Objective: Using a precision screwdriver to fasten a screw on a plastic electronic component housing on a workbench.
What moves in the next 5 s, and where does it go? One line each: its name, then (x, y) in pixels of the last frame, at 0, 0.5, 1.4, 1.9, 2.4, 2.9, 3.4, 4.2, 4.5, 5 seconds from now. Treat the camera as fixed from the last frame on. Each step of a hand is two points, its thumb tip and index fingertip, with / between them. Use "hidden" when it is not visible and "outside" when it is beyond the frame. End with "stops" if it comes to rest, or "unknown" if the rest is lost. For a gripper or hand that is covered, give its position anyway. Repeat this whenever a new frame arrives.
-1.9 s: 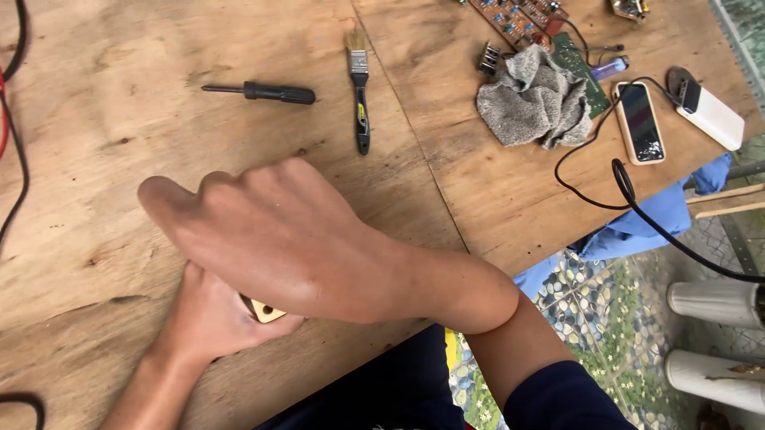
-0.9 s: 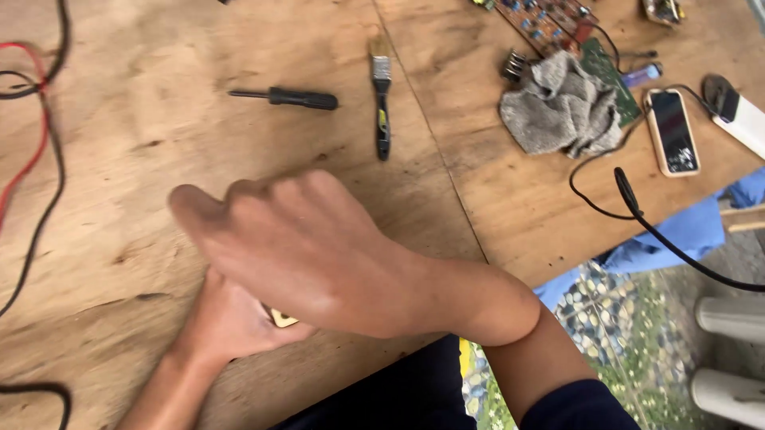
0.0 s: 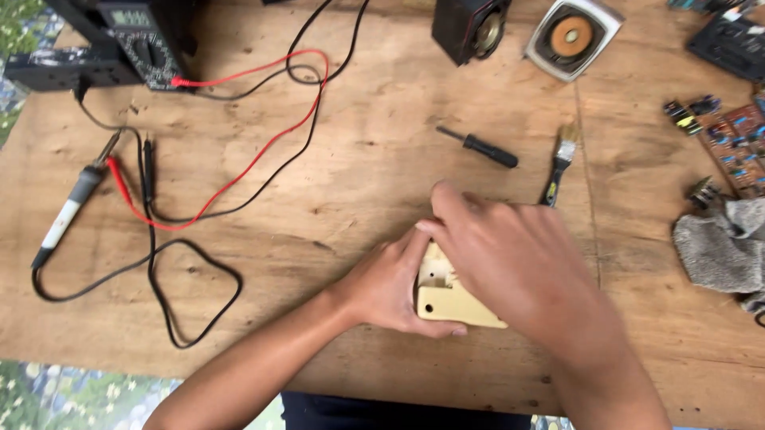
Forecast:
left hand: (459, 330)/(442, 242) (456, 328)/(446, 226) (450, 334)/(439, 239) (448, 333)/(439, 229) stops
right hand: (426, 227)/(462, 229) (438, 238)/(478, 227) (452, 246)/(456, 233) (445, 242)/(470, 229) (450, 245)/(458, 229) (472, 231)/(467, 211) (474, 233)/(457, 207) (467, 251)/(452, 210) (466, 252)/(449, 211) (469, 243)/(449, 210)

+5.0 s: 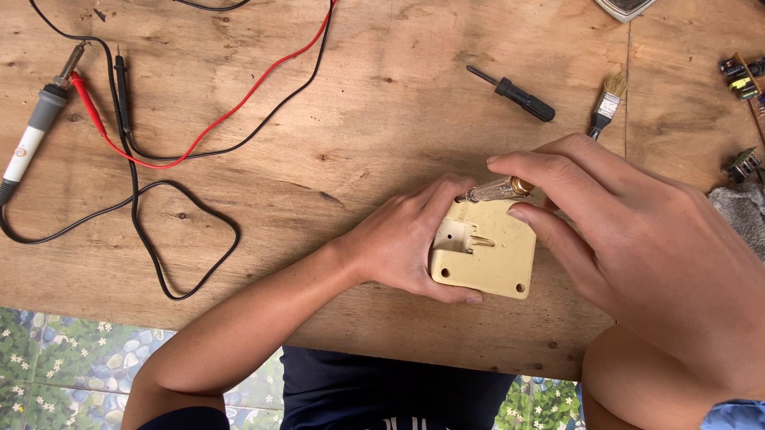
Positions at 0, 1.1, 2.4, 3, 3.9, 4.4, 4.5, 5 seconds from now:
right hand: (522, 210)/(501, 169) (534, 201)/(494, 173) (529, 198)/(515, 173) (527, 190)/(520, 159) (530, 197)/(512, 160) (500, 181)/(542, 186) (503, 170)/(549, 192) (482, 169)/(584, 221)

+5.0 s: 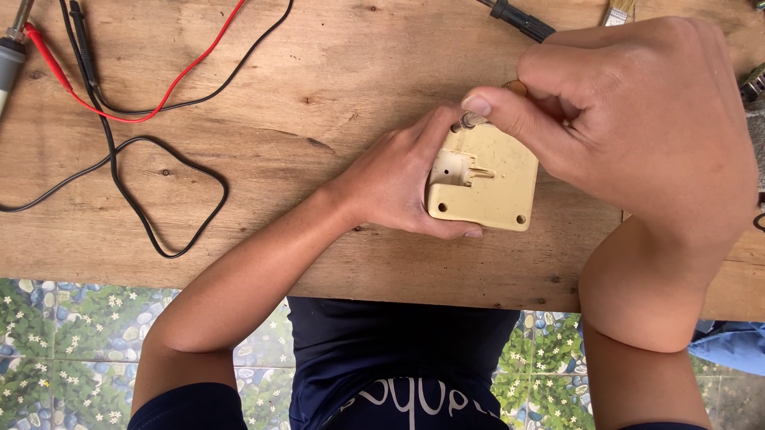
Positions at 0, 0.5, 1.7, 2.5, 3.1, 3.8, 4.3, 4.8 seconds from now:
right hand: (476, 81)/(589, 128) (481, 123)/(503, 53) (530, 102)/(495, 59) (531, 116)/(494, 79) (529, 100)/(494, 90) (522, 109)/(491, 83) stops

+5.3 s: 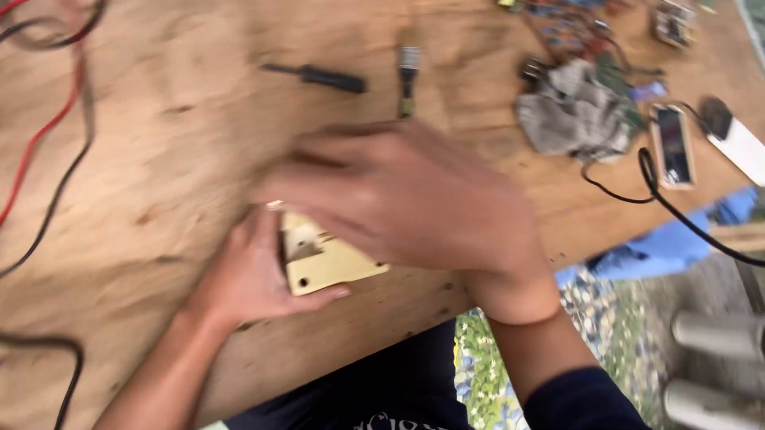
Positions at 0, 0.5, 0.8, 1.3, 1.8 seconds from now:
cream plastic housing: (331, 245) (333, 229) (337, 231) stops
right hand: (301, 188)/(284, 199) (417, 366)/(458, 339) (753, 239)/(729, 249) (657, 153)/(686, 147) (670, 154)/(748, 146)

